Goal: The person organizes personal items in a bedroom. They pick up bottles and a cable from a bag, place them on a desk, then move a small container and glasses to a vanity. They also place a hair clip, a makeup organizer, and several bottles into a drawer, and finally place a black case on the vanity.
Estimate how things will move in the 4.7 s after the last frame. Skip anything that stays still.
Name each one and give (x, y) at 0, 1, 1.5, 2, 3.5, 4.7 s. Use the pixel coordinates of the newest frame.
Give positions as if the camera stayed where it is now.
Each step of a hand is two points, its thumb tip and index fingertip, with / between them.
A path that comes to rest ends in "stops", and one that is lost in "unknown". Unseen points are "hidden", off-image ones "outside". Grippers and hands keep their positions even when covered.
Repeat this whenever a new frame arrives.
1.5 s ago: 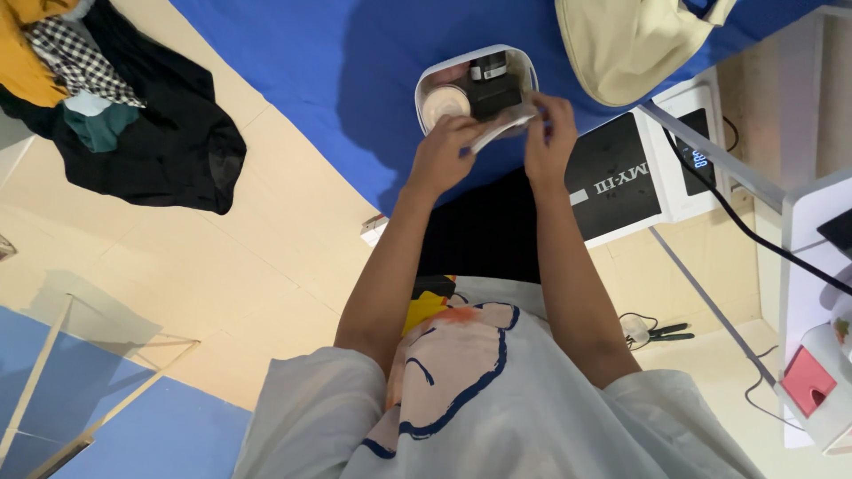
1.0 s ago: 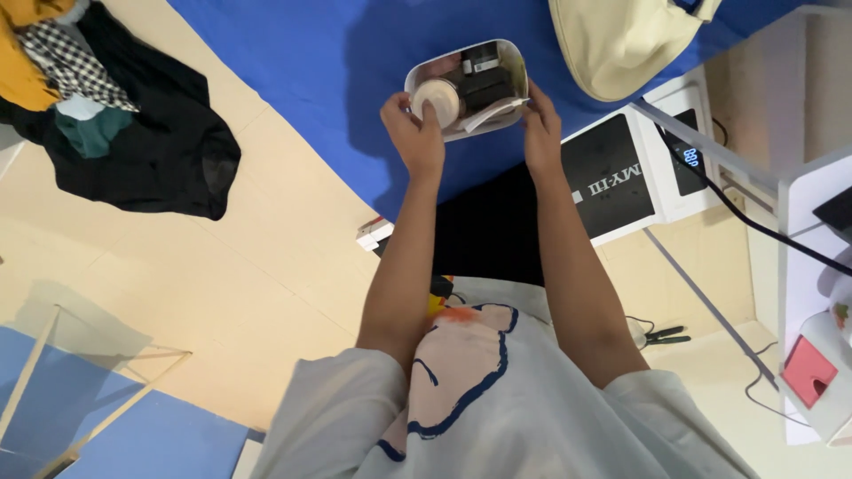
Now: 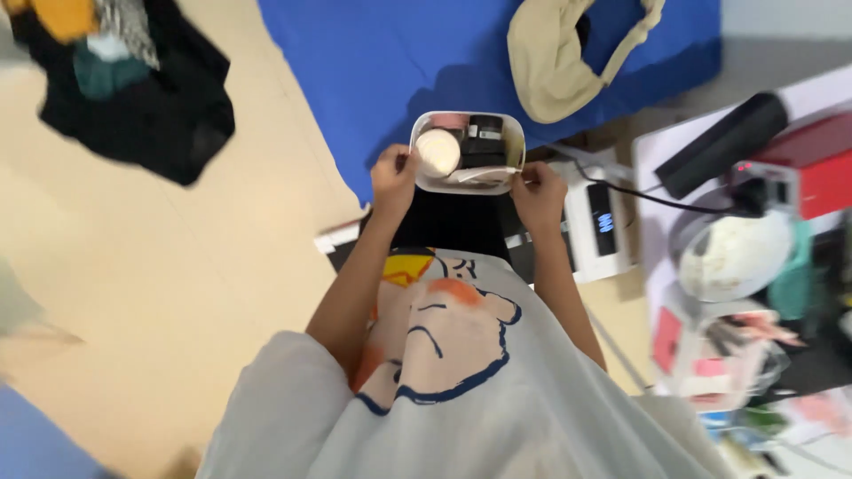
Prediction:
small white woven basket of cosmetics: (467, 152) (132, 420) outside outside outside outside
left hand: (415, 152)/(413, 153) (164, 457)/(165, 446) outside outside outside outside
right hand: (519, 174)/(519, 170) (115, 359)/(123, 349) outside outside outside outside

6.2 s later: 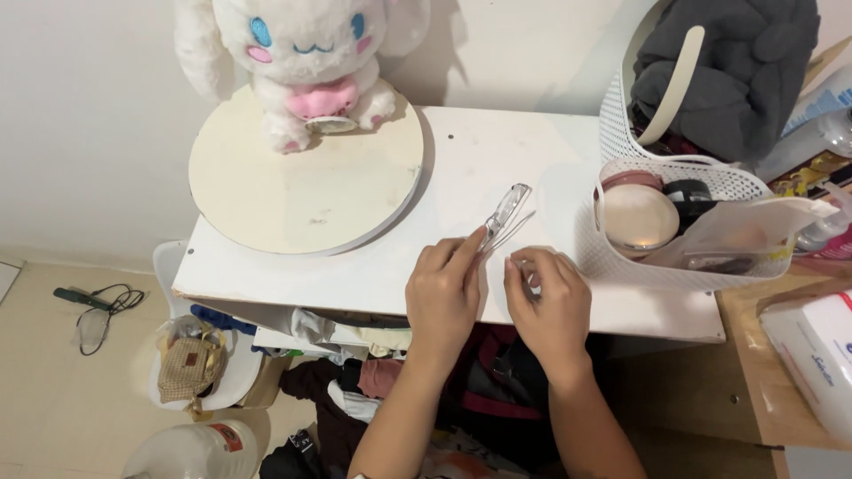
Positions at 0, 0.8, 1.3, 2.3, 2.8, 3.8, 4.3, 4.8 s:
clear-framed eyeglasses: (501, 224) (618, 448) outside outside outside outside outside outside
left hand: (478, 255)/(484, 231) outside outside outside outside outside outside outside
right hand: (511, 259)/(512, 258) (631, 466)/(624, 412) outside outside outside outside outside outside

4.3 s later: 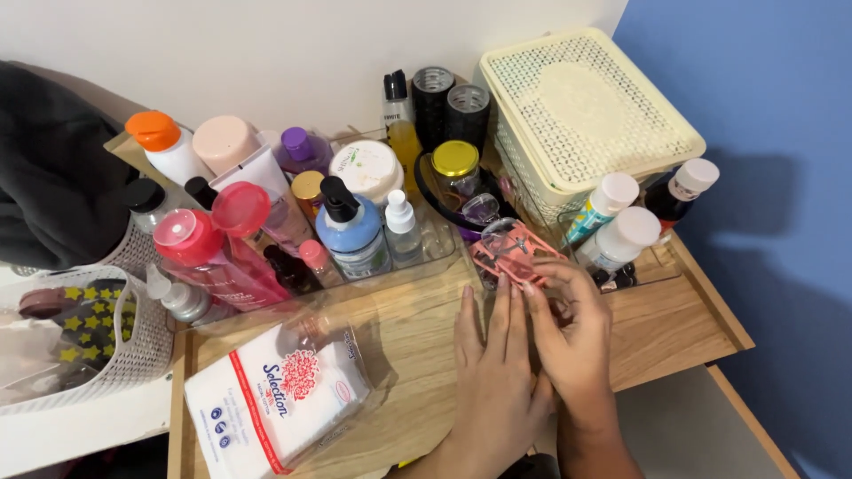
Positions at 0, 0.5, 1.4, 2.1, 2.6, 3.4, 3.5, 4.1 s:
left hand: (545, 367)/(519, 292) (547, 364)/(517, 295) (552, 371)/(535, 325) outside outside outside outside outside
right hand: (535, 284)/(535, 273) (530, 290)/(532, 292) (553, 322)/(553, 325) (525, 478)/outside outside outside outside outside

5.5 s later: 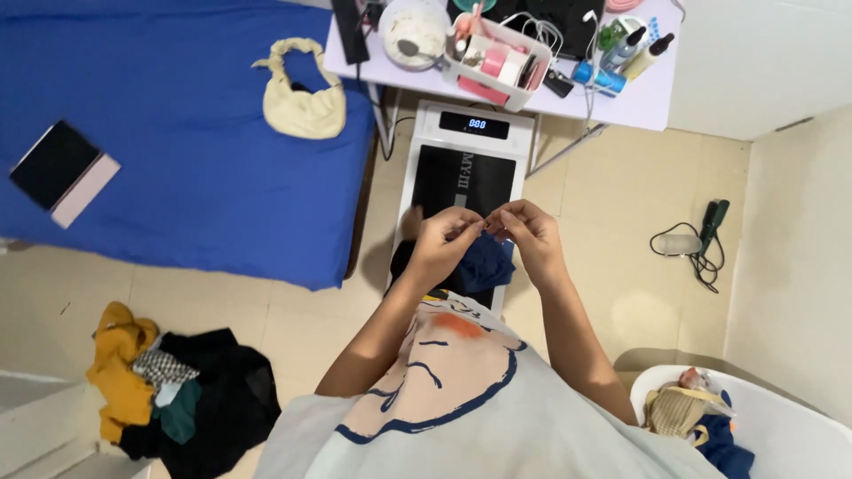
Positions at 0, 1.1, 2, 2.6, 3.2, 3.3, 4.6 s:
white makeup organizer with pink drawer: (495, 63) (501, 34) (503, 50) (545, 90) (556, 286) (552, 298) outside
left hand: (480, 222)/(484, 222) (451, 24)/(444, 53) (448, 27)/(443, 52) (477, 72)/(482, 78) (523, 237)/(535, 231) (496, 247)/(533, 258) outside
right hand: (503, 211)/(494, 215) (517, 88)/(527, 119) (505, 126)/(526, 127) (534, 157)/(542, 156) (525, 315)/(538, 324) (518, 330)/(531, 342) outside

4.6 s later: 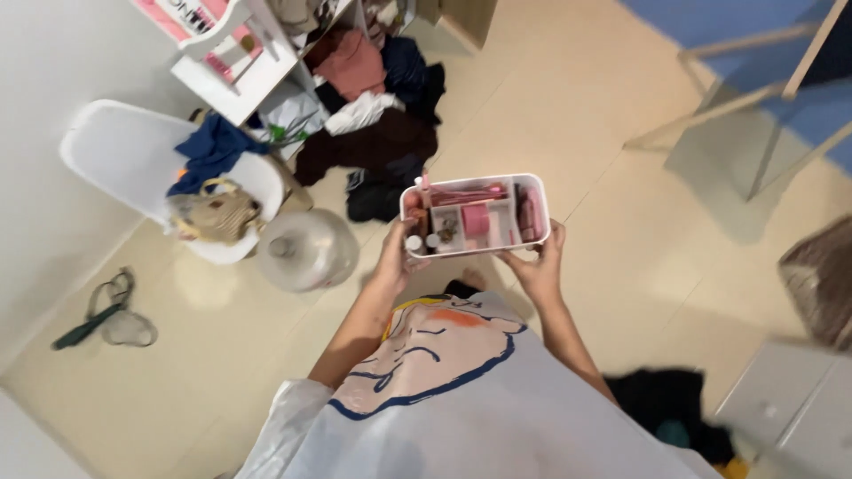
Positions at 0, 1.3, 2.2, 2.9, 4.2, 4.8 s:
white makeup organizer with pink drawer: (474, 216) outside outside outside outside outside
left hand: (415, 219)/(416, 220) outside outside outside outside outside
right hand: (492, 251)/(530, 216) outside outside outside outside outside

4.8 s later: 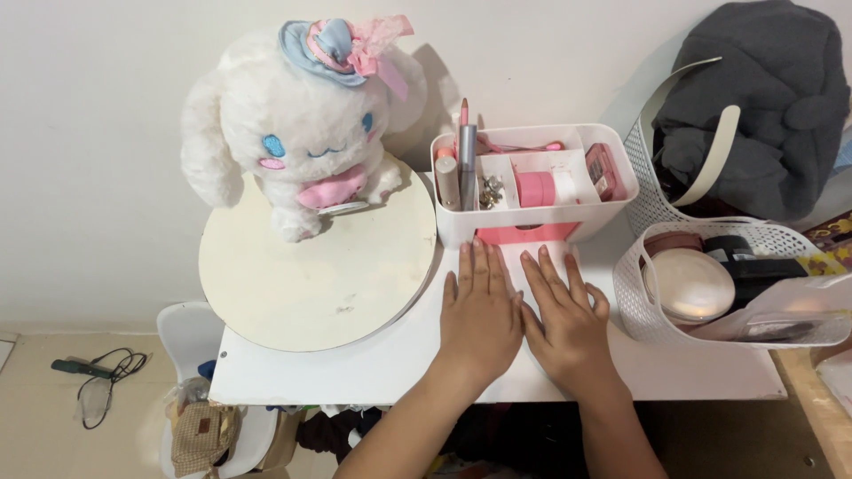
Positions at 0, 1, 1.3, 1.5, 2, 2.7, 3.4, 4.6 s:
left hand: (517, 293)/(491, 248) (508, 273)/(486, 233) (505, 265)/(485, 228) (508, 266)/(485, 228) (553, 293)/(545, 247) (661, 401)/(640, 332) (651, 394)/(657, 392) outside
right hand: (525, 307)/(525, 261) (511, 283)/(524, 232) (510, 277)/(528, 230) (510, 275)/(530, 228) (562, 331)/(583, 272) (691, 372)/(775, 352) (683, 386)/(690, 381) outside

